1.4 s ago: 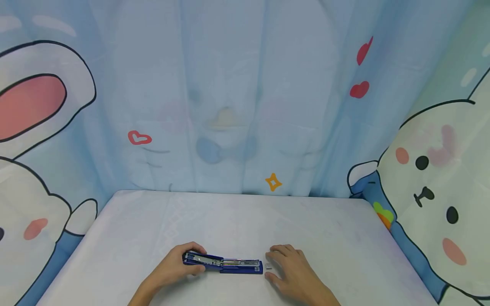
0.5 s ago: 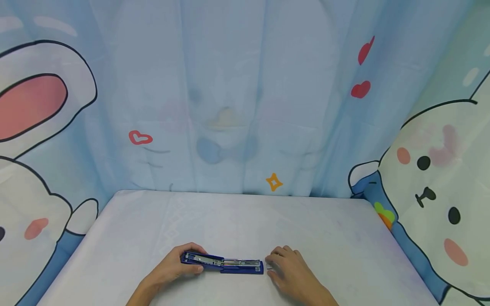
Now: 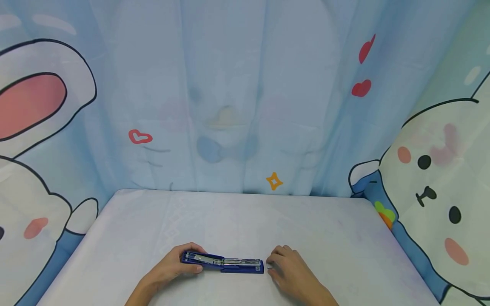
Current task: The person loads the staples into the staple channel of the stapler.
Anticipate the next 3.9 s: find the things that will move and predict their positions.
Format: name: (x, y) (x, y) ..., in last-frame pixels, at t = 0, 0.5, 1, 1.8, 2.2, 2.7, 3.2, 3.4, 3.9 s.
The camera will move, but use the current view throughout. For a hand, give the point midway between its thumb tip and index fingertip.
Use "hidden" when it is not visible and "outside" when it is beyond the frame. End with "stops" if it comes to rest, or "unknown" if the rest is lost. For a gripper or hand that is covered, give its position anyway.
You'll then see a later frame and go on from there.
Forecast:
small silver staple strip: (269, 267) (270, 266) (270, 265) (267, 259) (266, 260) (263, 260) stops
right hand: (280, 266) (281, 265) (280, 263) (278, 258) (275, 257) (273, 258) stops

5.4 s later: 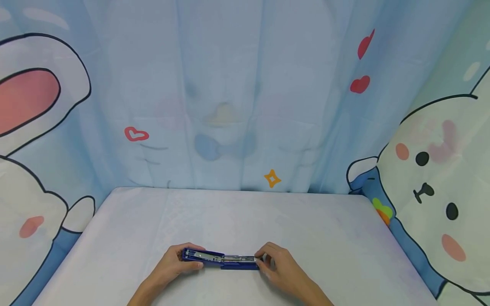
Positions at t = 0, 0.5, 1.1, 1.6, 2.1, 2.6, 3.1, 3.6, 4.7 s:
blue stapler: (223, 261) (223, 261) (223, 261) (224, 261) (227, 261) (230, 261) (232, 261) (235, 261) (237, 258)
left hand: (220, 252) (220, 252) (220, 252) (223, 250) (230, 249) (234, 248) (236, 250) (240, 250) (245, 250)

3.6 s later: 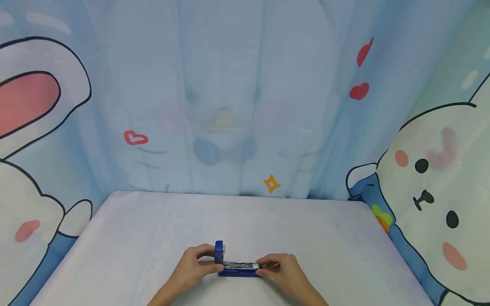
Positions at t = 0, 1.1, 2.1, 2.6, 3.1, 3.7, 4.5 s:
blue stapler: (233, 267) (235, 264) (239, 262) (240, 263) (240, 263) stops
left hand: (238, 256) (244, 256) (248, 257) (249, 257) stops

